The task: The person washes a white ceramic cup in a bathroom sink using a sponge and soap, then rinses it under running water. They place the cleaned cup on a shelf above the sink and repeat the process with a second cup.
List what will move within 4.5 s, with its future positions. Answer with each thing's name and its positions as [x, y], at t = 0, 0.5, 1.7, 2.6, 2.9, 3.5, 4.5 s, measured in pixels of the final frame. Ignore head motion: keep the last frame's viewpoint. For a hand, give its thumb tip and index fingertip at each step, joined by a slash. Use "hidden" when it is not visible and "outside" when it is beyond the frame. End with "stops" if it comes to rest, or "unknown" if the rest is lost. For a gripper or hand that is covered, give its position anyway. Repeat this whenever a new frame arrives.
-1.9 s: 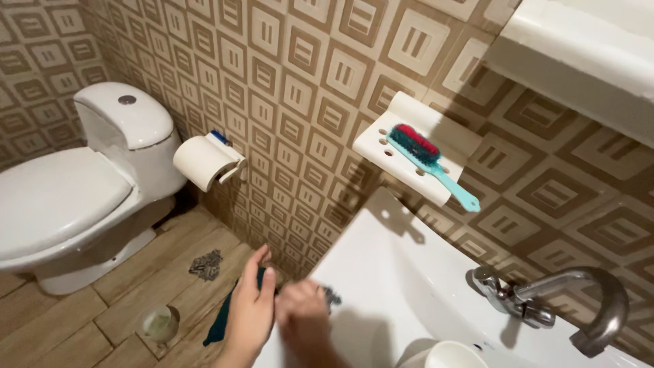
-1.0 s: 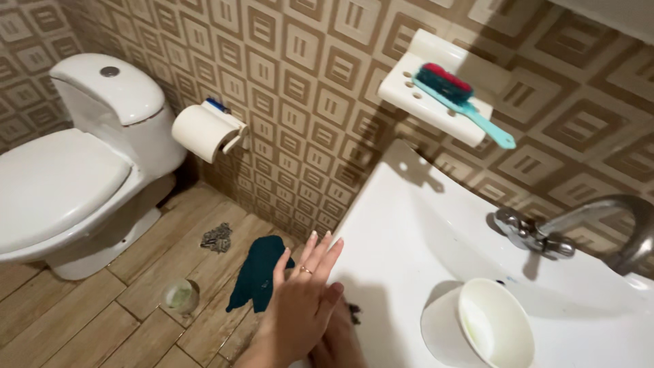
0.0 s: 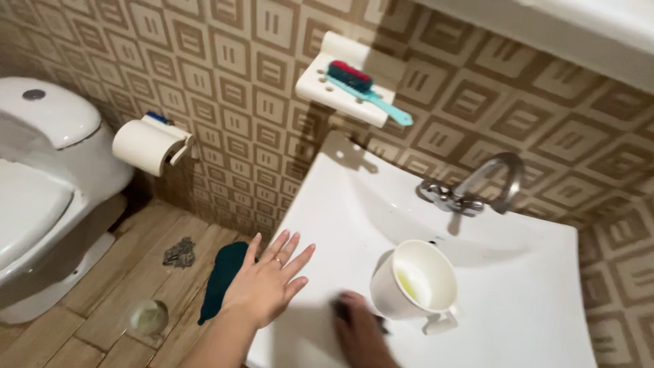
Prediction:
white mug with handle: [415, 282] [415, 282] [427, 280] [420, 272] [419, 273] [424, 274] [438, 272]
dark steel wool scrubber: [360, 315] outside [524, 323] [531, 290] [534, 277] stops
left hand: [306, 279]/[314, 245] [309, 295]/[320, 262] [401, 269]/[401, 246] [398, 244]/[404, 236] [392, 256]/[409, 238] [415, 252]/[441, 242] [422, 241]/[446, 230]
right hand: [339, 321]/[344, 299] [394, 350]/[393, 337] [503, 324]/[487, 312] [441, 279]/[437, 274] [469, 269]/[465, 265] [385, 270]/[379, 269] [391, 264]/[386, 270]

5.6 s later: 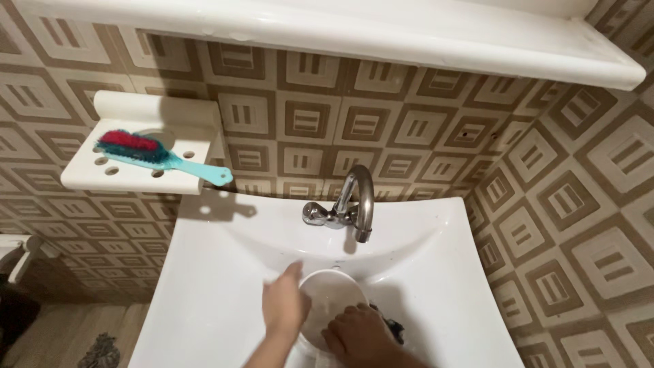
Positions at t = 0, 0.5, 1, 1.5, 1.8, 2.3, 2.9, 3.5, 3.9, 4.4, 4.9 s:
white mug with handle: [329, 307] [319, 311] [317, 296] [302, 339] [300, 328] [309, 329] [320, 328] [322, 351] [324, 363] [321, 326] [304, 309]
yellow and green sponge: hidden [349, 309] [354, 292] [296, 312] [287, 284] [313, 299] [315, 309] [303, 294] [302, 297] [365, 273] [341, 296]
left hand: [297, 290]/[300, 262] [291, 293]/[310, 270] [319, 332]/[307, 328] [284, 301]/[289, 317] [281, 301]/[290, 316] [295, 277]/[300, 295] [293, 282]/[299, 294] [296, 289]/[294, 308] [286, 263]/[287, 307] [267, 255]/[252, 301] [254, 265]/[264, 303]
right hand: [329, 337]/[341, 340] [357, 325]/[351, 326] [359, 312]/[342, 304] [291, 327]/[298, 299] [289, 279]/[289, 277] [320, 311]/[318, 287] [316, 320]/[311, 297] [305, 276]/[297, 268] [289, 261]/[305, 289] [349, 251]/[325, 257] [337, 288]/[327, 269]

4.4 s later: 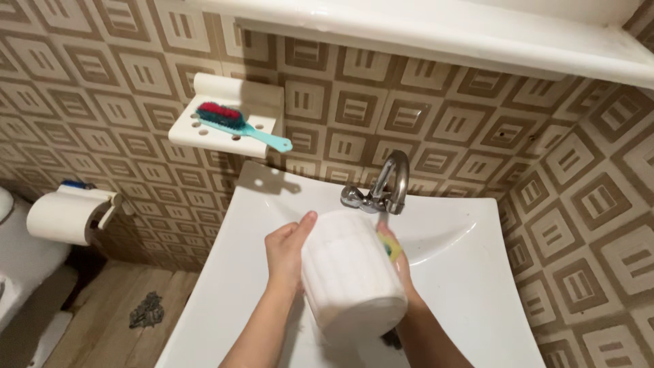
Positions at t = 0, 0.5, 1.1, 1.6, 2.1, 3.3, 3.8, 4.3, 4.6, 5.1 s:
white mug with handle: [349, 276] [335, 265] [349, 264] [356, 280] [346, 328] [321, 327] [325, 317] [334, 290] [342, 290] [330, 298]
yellow and green sponge: [389, 245] [368, 256] [387, 244] [385, 328] [398, 280] [367, 292] [375, 276] [408, 284] [445, 314] outside
left hand: [312, 214]/[297, 248] [300, 224]/[304, 255] [344, 254]/[343, 274] [337, 331]/[336, 326] [309, 338]/[310, 338] [331, 294]/[348, 292] [330, 283]/[339, 278] [314, 260]/[320, 252] [318, 258]/[311, 238] [387, 348]/[400, 315]
right hand: [378, 225]/[357, 229] [365, 248]/[359, 234] [381, 229]/[360, 236] [372, 291]/[362, 291] [411, 259]/[391, 252] [366, 300]/[359, 295] [371, 277]/[365, 273] [410, 271]/[404, 271] [459, 301]/[434, 299] outside

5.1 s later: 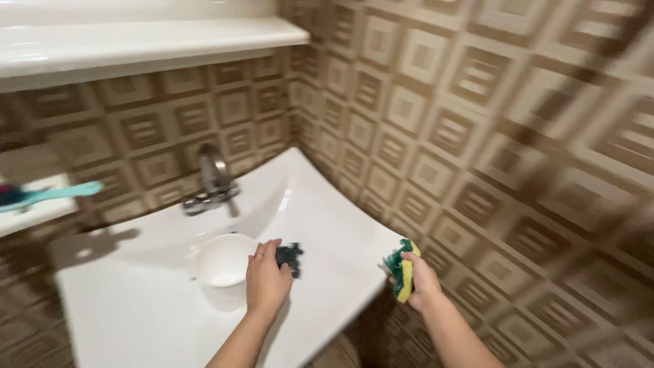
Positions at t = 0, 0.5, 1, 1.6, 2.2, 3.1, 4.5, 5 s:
yellow and green sponge: [402, 270] outside outside outside outside outside [286, 304] [306, 283]
white oval soap dish: hidden outside outside outside outside outside [277, 313] [291, 295]
pink soap bar: hidden outside outside outside outside outside [277, 322] [309, 288]
left hand: [283, 267]/[278, 243] [460, 351]/[461, 319] outside outside outside outside [270, 281]/[287, 284] [259, 278]/[265, 289]
right hand: [403, 253]/[396, 254] outside/[542, 362] outside outside outside outside [307, 335]/[273, 298] [307, 299]/[290, 291]

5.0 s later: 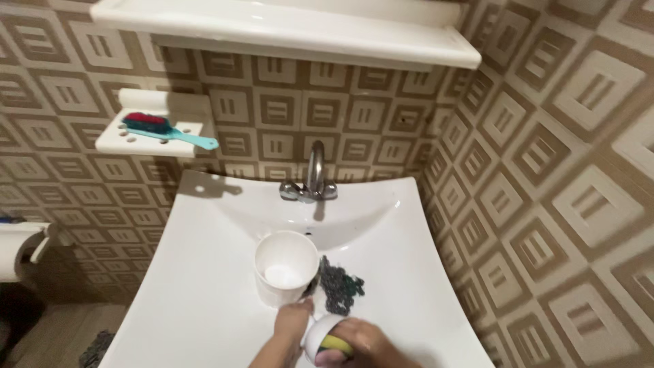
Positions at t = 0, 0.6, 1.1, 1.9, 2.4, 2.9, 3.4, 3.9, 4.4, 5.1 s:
yellow and green sponge: [336, 344] [373, 201] [351, 191] [272, 234] [227, 262] [229, 264] [213, 238] [267, 240] [240, 224] [243, 266]
white oval soap dish: [325, 339] [292, 280] [271, 245] [251, 252] [233, 250] [226, 246] [221, 270] [222, 222] [218, 277] [212, 218]
pink soap bar: [330, 358] [366, 204] [346, 203] stops
left hand: [311, 299]/[312, 312] [274, 265]/[293, 265] [248, 260]/[269, 252] [261, 234]/[271, 234] [236, 234]/[250, 243] [223, 238]/[243, 228] [236, 241]/[246, 240] [223, 238]/[240, 210] [238, 239]/[245, 238] [210, 224]/[209, 203]
right hand: [327, 364]/[318, 342] [370, 214]/[377, 202] [346, 199]/[355, 181] [262, 249]/[266, 238] [245, 268]/[237, 258] [230, 282]/[222, 267] [228, 252]/[213, 223] [276, 229]/[273, 231] [254, 236]/[255, 227] [249, 259]/[243, 261]

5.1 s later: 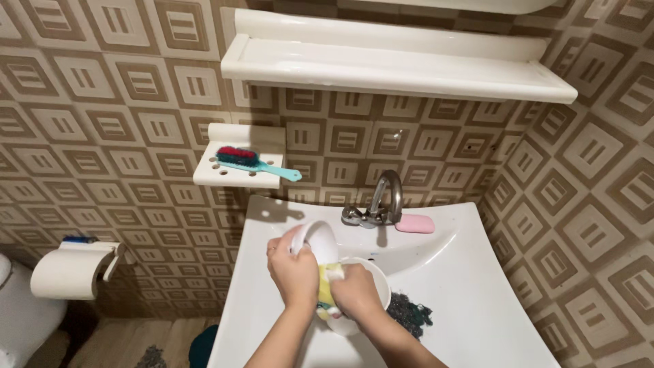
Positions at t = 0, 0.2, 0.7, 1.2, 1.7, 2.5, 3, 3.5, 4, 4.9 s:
dark steel wool scrubber: [409, 314] [409, 314] [409, 314] [409, 314] [409, 314] [409, 314] [409, 314] [409, 314] [409, 314] [420, 279]
yellow and green sponge: [329, 288] [329, 285] [322, 223] [343, 241] [331, 263] [337, 281] [328, 254] [325, 265] [414, 312] [439, 330]
white oval soap dish: [316, 245] [319, 242] [323, 270] [329, 220] [330, 240] [307, 261] [312, 281] [303, 273] [310, 285] [329, 294]
left hand: [303, 248]/[300, 227] [308, 244]/[307, 221] [317, 237]/[315, 224] [317, 224]/[315, 204] [317, 239]/[320, 221] [293, 243]/[292, 235] [317, 256]/[324, 247] [320, 249]/[324, 257] [297, 285]/[292, 279] [307, 287]/[313, 287]
right hand: [335, 281]/[328, 283] [336, 279]/[334, 281] [334, 236]/[337, 226] [336, 252]/[337, 259] [338, 262]/[342, 256] [346, 284]/[349, 266] [336, 259]/[331, 234] [334, 258]/[323, 243] [425, 297]/[421, 287] [416, 272]/[417, 261]

